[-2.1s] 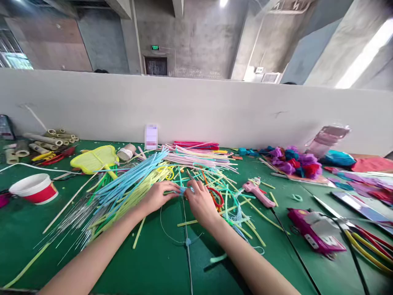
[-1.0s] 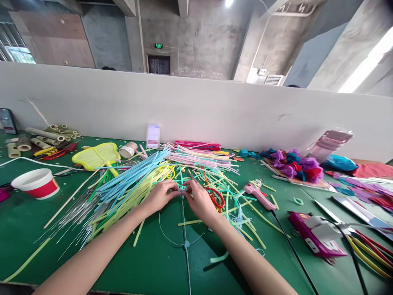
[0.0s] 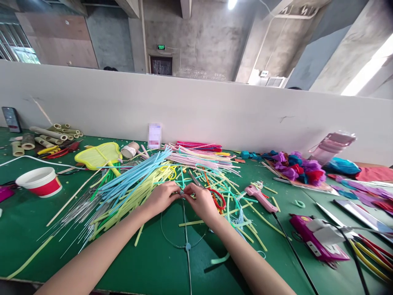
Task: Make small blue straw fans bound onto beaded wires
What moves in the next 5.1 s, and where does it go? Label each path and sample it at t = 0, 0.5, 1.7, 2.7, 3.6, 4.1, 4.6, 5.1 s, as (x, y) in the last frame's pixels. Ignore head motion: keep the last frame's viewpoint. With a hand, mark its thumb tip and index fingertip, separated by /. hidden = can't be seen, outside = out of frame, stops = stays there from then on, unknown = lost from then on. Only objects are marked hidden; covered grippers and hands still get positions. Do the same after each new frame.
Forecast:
wire hoop on a stem with blue bindings: (185, 223) (185, 223) (183, 220) (186, 215) (183, 221) (187, 222) (186, 221) (191, 205)
left hand: (181, 195)/(180, 196) (181, 192)/(182, 195) (184, 192)/(183, 191) (175, 183)/(174, 188) (182, 195)/(184, 196) (182, 192)/(179, 195) (186, 190)/(185, 184) (192, 175)/(190, 168)
right hand: (185, 194)/(183, 194) (184, 195)/(183, 193) (184, 194)/(183, 193) (193, 189)/(194, 190) (191, 195)/(185, 194) (189, 191)/(186, 193) (188, 189)/(190, 182) (199, 171)/(198, 169)

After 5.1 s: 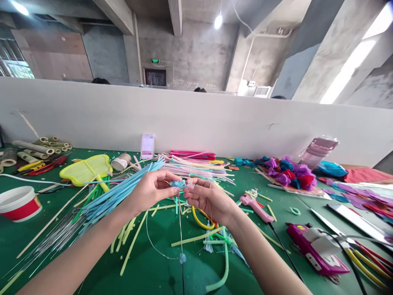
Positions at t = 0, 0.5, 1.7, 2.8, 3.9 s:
wire hoop on a stem with blue bindings: (181, 225) (175, 199) (178, 188) (173, 199) (177, 198)
left hand: (181, 190)/(181, 182) (180, 164)/(182, 151) (184, 152)/(180, 147) (181, 157)/(175, 151) (186, 159)/(183, 153)
right hand: (189, 186)/(188, 182) (194, 155)/(191, 157) (196, 148)/(188, 148) (188, 159)/(174, 153) (189, 148)/(186, 159)

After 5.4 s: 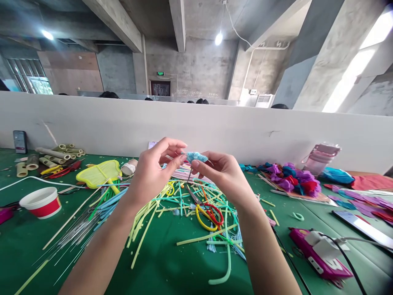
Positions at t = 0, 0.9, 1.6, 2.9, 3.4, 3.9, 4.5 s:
wire hoop on a stem with blue bindings: (184, 187) (177, 194) (187, 201) (152, 185) (164, 197) (155, 194) (158, 157)
left hand: (188, 156)/(186, 148) (185, 159)/(185, 148) (183, 160)/(180, 153) (186, 162)/(183, 162) (187, 165)/(184, 164) (192, 175)/(188, 175) (192, 163)/(194, 158)
right hand: (190, 163)/(190, 166) (184, 170)/(192, 176) (193, 168)/(193, 162) (189, 156)/(188, 162) (191, 158)/(192, 164) (190, 170)/(188, 168) (195, 157)/(199, 161)

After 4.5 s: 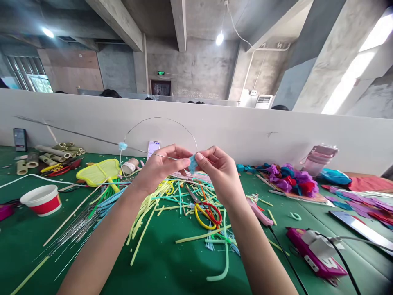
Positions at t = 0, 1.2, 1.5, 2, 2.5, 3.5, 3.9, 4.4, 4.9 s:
wire hoop on a stem with blue bindings: (158, 156) (153, 158) (152, 157) (155, 160) (153, 163) (181, 183) (182, 188) (182, 189) (183, 186)
left hand: (192, 162)/(193, 157) (193, 166)/(189, 165) (192, 168)/(188, 164) (195, 176)/(185, 169) (192, 177)/(184, 172) (172, 157)/(179, 150) (183, 152)/(181, 158) (184, 150)/(178, 164) (181, 150)/(180, 159)
right hand: (195, 156)/(199, 160) (189, 160)/(190, 163) (195, 152)/(191, 159) (191, 157)/(192, 162) (190, 157)/(191, 163) (195, 155)/(193, 160) (189, 155)/(187, 163) stops

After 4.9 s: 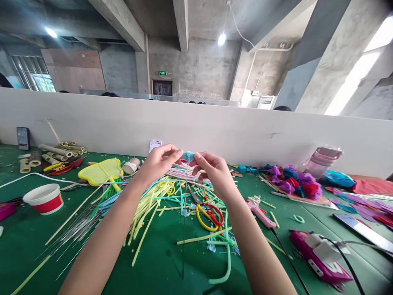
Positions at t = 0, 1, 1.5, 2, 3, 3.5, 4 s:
wire hoop on a stem with blue bindings: (186, 188) (184, 200) (182, 199) (184, 198) (177, 222) stops
left hand: (184, 150)/(182, 160) (187, 159)/(182, 166) (188, 162)/(183, 167) (182, 156)/(182, 163) (162, 179)/(160, 174) (158, 177)/(159, 177) (173, 152)/(168, 158)
right hand: (194, 153)/(190, 161) (191, 159)/(192, 170) (189, 160)/(193, 174) (191, 160)/(195, 175) (188, 183)/(185, 186) unknown

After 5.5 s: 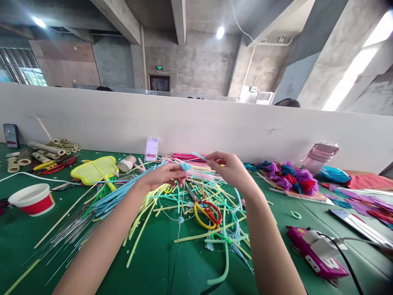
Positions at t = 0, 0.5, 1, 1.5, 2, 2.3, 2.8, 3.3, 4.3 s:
wire hoop on a stem with blue bindings: (182, 197) (182, 196) (181, 192) (183, 198) (184, 197) (174, 213) (171, 228) (168, 225) (176, 225)
long light blue pipe cleaner: (232, 184) (230, 184) (236, 182) (218, 185) (217, 185) (207, 205) (201, 213) (194, 206) (188, 190)
left hand: (188, 174)/(184, 180) (187, 178)/(184, 179) (186, 173)/(184, 172) (185, 176)/(186, 171) (183, 179)/(183, 178) (178, 190)/(182, 192) (172, 206)/(177, 205) (170, 202)/(173, 202) (170, 199)/(170, 203)
right hand: (208, 162)/(203, 162) (201, 174)/(198, 176) (201, 169)/(198, 170) (194, 173)/(191, 175) (194, 176)/(191, 178) (187, 195)/(186, 196) (186, 209)/(182, 207) (193, 210)/(190, 204) (189, 198)/(188, 204)

